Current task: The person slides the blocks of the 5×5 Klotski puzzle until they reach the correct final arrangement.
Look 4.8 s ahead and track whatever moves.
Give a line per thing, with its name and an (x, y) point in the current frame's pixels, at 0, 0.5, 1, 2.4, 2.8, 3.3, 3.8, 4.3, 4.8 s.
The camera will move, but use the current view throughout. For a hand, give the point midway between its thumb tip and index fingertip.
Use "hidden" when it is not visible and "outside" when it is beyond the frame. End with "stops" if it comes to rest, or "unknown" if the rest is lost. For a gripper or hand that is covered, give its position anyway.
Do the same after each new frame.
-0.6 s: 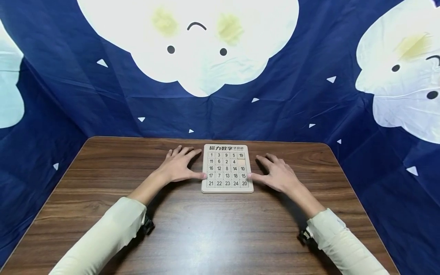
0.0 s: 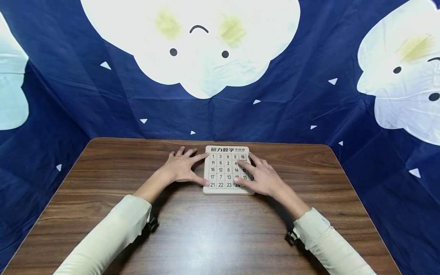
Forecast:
wooden number tile 2: (228, 163) (228, 163) hidden (228, 156) (228, 157) (228, 157) (223, 157) stops
wooden number tile 6: (221, 163) (221, 163) (221, 163) (221, 163) (228, 163) (228, 161) (228, 159) (229, 157) hidden
right hand: (231, 170) (231, 171) (220, 170) (220, 163) (218, 167) (213, 169) (214, 164) (213, 166) (205, 169)

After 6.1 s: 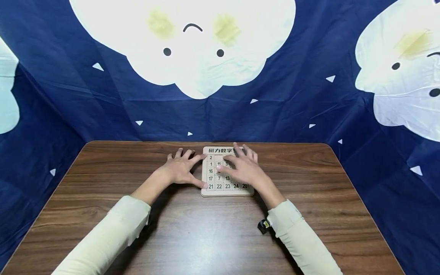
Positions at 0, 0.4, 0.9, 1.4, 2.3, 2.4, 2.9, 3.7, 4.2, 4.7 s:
wooden number tile 6: (225, 158) (219, 158) (218, 158) (218, 158) (218, 164) (218, 165) (214, 164) stops
right hand: (213, 163) (210, 163) (217, 168) (212, 170) (212, 170) (211, 170) (212, 164) (206, 163) (233, 173) (233, 172)

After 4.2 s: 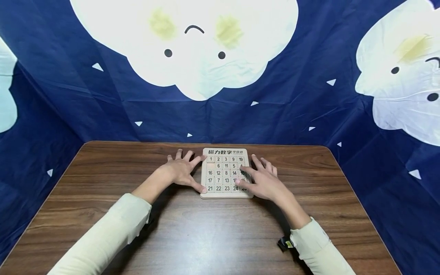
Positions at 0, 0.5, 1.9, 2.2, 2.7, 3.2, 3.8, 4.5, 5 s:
wooden number tile 4: (241, 166) (241, 166) hidden hidden (241, 160) (240, 159) (240, 159) (234, 159) (233, 159)
wooden number tile 9: (233, 160) (233, 160) (233, 160) (233, 160) (233, 160) (241, 167) hidden hidden (241, 159)
wooden number tile 19: (241, 160) (241, 160) (241, 160) (234, 159) (233, 159) (233, 159) (233, 166) stops
right hand: (233, 175) (233, 173) (234, 164) (228, 165) (234, 166) (232, 171) (227, 170) (230, 166) (231, 165)

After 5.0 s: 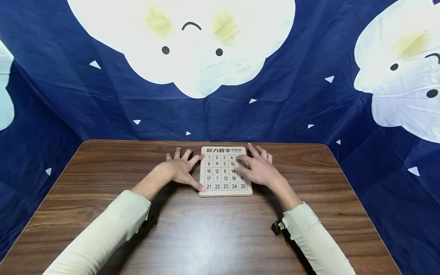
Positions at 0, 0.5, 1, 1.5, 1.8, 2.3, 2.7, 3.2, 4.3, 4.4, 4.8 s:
right hand: (229, 163) (230, 167) (226, 168) (210, 169) (216, 169) (204, 170) (205, 165) (201, 170) (212, 165) (212, 165) (221, 164)

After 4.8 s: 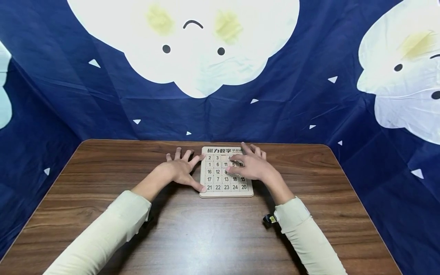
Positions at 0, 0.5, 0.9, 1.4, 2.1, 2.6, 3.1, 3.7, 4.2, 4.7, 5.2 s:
right hand: (222, 164) (227, 171) (229, 167) (230, 172) (234, 171) (230, 164) (219, 164) (212, 163) (216, 163) (207, 163) (201, 165)

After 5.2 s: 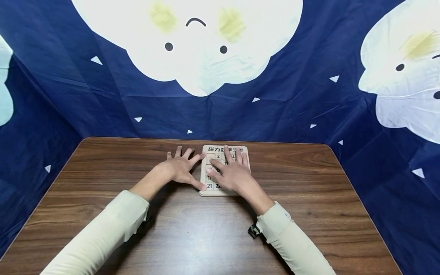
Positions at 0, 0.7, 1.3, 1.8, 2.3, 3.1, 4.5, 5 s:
right hand: (202, 164) (215, 169) (209, 172) (224, 181) (211, 176) (202, 170) (220, 176) (217, 172)

